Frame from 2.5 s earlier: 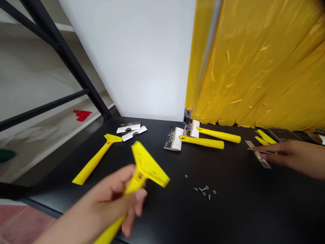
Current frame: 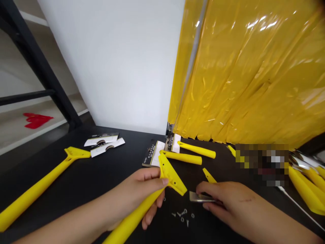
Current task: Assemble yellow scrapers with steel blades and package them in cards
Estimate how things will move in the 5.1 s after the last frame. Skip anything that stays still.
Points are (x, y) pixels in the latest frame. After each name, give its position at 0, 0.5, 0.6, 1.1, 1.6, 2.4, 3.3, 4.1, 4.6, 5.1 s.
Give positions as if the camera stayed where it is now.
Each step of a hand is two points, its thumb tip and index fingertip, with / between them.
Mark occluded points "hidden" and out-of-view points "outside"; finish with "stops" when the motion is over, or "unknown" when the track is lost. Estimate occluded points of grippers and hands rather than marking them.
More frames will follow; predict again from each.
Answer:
yellow scraper handle: (150, 200) (146, 208) (146, 210) (142, 217) (139, 227) (132, 216) (132, 219) (132, 241) outside (169, 202)
steel scraper blade: (203, 199) (212, 214) (207, 207) (170, 184) (171, 185) (161, 186) (165, 187) (166, 200) (177, 205) (175, 196)
yellow clamp plate: (211, 179) (211, 179) (211, 179) (211, 179) (211, 179) hidden (212, 200) (177, 205) (174, 210) (174, 204)
red-handled screwdriver: (217, 201) (218, 207) (215, 198) (187, 180) (185, 184) hidden (208, 187) (195, 195) (190, 200) (197, 195)
left hand: (173, 178)/(162, 196) (173, 180)/(167, 189) (174, 185)/(170, 194) (175, 192)/(175, 205) (178, 198)/(175, 213) (167, 176)/(159, 208) (169, 180)/(161, 206) (175, 198)/(174, 217) (179, 221)/(167, 233) (168, 205)/(181, 180)
right hand: (208, 206)/(201, 205) (205, 212)/(222, 218) (200, 203)/(217, 214) (172, 182)/(185, 191) (172, 190)/(178, 202) unknown

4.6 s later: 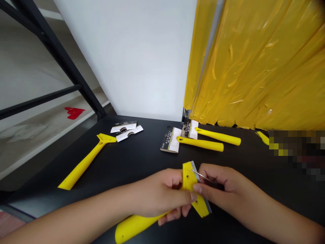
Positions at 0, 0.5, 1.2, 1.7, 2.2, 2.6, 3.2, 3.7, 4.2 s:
yellow scraper handle: (156, 216) (189, 181) (164, 197) (160, 190) (159, 189) (160, 189) (164, 198) stops
steel scraper blade: (202, 187) (197, 175) (191, 157) (183, 150) (182, 149) (182, 149) (190, 156) (186, 151) (187, 153)
yellow clamp plate: (197, 190) (195, 182) (188, 166) (181, 157) (180, 156) (180, 156) (187, 164) (185, 160) (185, 161)
red-handled screwdriver: (211, 182) (219, 179) (232, 173) (226, 208) (228, 203) (223, 203) (227, 172) (223, 174) (222, 175)
left hand: (200, 198)/(188, 206) (188, 184)/(201, 163) (193, 162)/(187, 185) (186, 153)/(178, 174) (186, 153)/(177, 173) (185, 152)/(178, 172) (188, 160)/(184, 184) (187, 155)/(183, 176) (188, 157)/(184, 178)

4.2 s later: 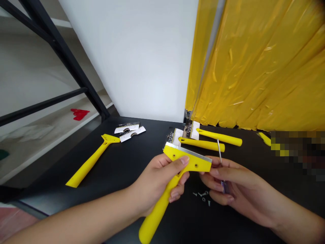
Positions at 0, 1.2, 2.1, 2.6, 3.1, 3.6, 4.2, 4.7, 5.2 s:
yellow scraper handle: (166, 197) (181, 189) (168, 200) (169, 206) (166, 198) (171, 206) (166, 200) (164, 200) (158, 188)
steel scraper blade: (188, 152) (204, 183) (193, 156) (198, 162) (192, 156) (200, 165) (192, 156) (188, 152) (175, 141)
yellow clamp plate: (187, 160) (200, 187) (191, 165) (196, 171) (190, 165) (198, 175) (190, 165) (186, 161) (174, 148)
red-handled screwdriver: (222, 173) (230, 173) (232, 169) (231, 170) (238, 173) (222, 169) (229, 169) (231, 171) (221, 155)
left hand: (189, 156)/(186, 175) (208, 194)/(218, 194) (190, 161)/(201, 154) (195, 167)/(206, 159) (193, 162)/(202, 157) (197, 169)/(210, 170) (192, 162)/(201, 157) (192, 160)/(182, 182) (184, 150)/(174, 168)
right hand: (210, 172)/(205, 170) (209, 178)/(203, 190) (211, 174)/(210, 183) (205, 175)/(208, 183) (217, 169)/(224, 189) (204, 181)/(200, 176) (209, 168)/(216, 185) (210, 170)/(218, 187) (218, 159)/(213, 154)

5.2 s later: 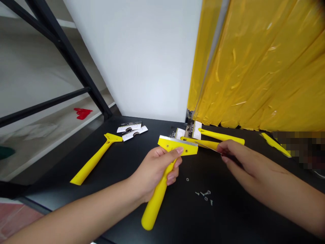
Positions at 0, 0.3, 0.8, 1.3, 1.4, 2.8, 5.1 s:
yellow scraper handle: (161, 186) (161, 185) (163, 188) (163, 189) (163, 190) (162, 188) (167, 203)
steel scraper blade: (178, 140) (178, 140) (181, 143) (182, 145) (182, 145) (182, 144) (194, 162)
yellow clamp plate: (177, 147) (177, 147) (180, 150) (181, 152) (181, 152) (180, 151) (191, 168)
red-handled screwdriver: (223, 155) (223, 154) (239, 158) (227, 174) (226, 174) (232, 169) hidden
small silver screw: (212, 202) (212, 202) (212, 202) (212, 202) (212, 202) (215, 185) hidden
left hand: (187, 149)/(177, 166) (186, 149)/(176, 167) (189, 150)/(179, 170) (190, 152)/(180, 171) (190, 151)/(180, 171) (189, 151)/(179, 170) (197, 172)/(187, 187)
right hand: (220, 158)/(216, 154) (217, 155)/(217, 154) (224, 156)/(227, 166) (217, 169)/(222, 182) (216, 168)/(221, 182) (220, 169)/(226, 178) unknown

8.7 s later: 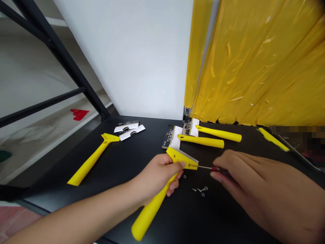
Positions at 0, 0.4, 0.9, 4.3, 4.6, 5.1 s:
yellow scraper handle: (160, 197) (160, 197) (160, 196) (175, 196) (175, 201) (174, 201)
steel scraper blade: (184, 153) (184, 153) (183, 153) (214, 172) (216, 175) (213, 173)
yellow clamp plate: (182, 159) (182, 159) (182, 159) (209, 179) (211, 182) (209, 180)
red-handled screwdriver: (217, 169) (217, 169) (216, 174) (220, 173) (221, 174) (223, 176)
small silver screw: (189, 165) (189, 165) (189, 165) (216, 190) (217, 194) (215, 190)
left hand: (188, 163)/(179, 175) (187, 164)/(178, 175) (188, 163)/(178, 175) (199, 176)/(202, 159) (205, 183)/(206, 164) (204, 181)/(205, 163)
right hand: (217, 176)/(224, 184) (218, 172)/(224, 184) (214, 177)/(225, 189) (212, 170)/(192, 165) (204, 172)/(187, 164) unknown

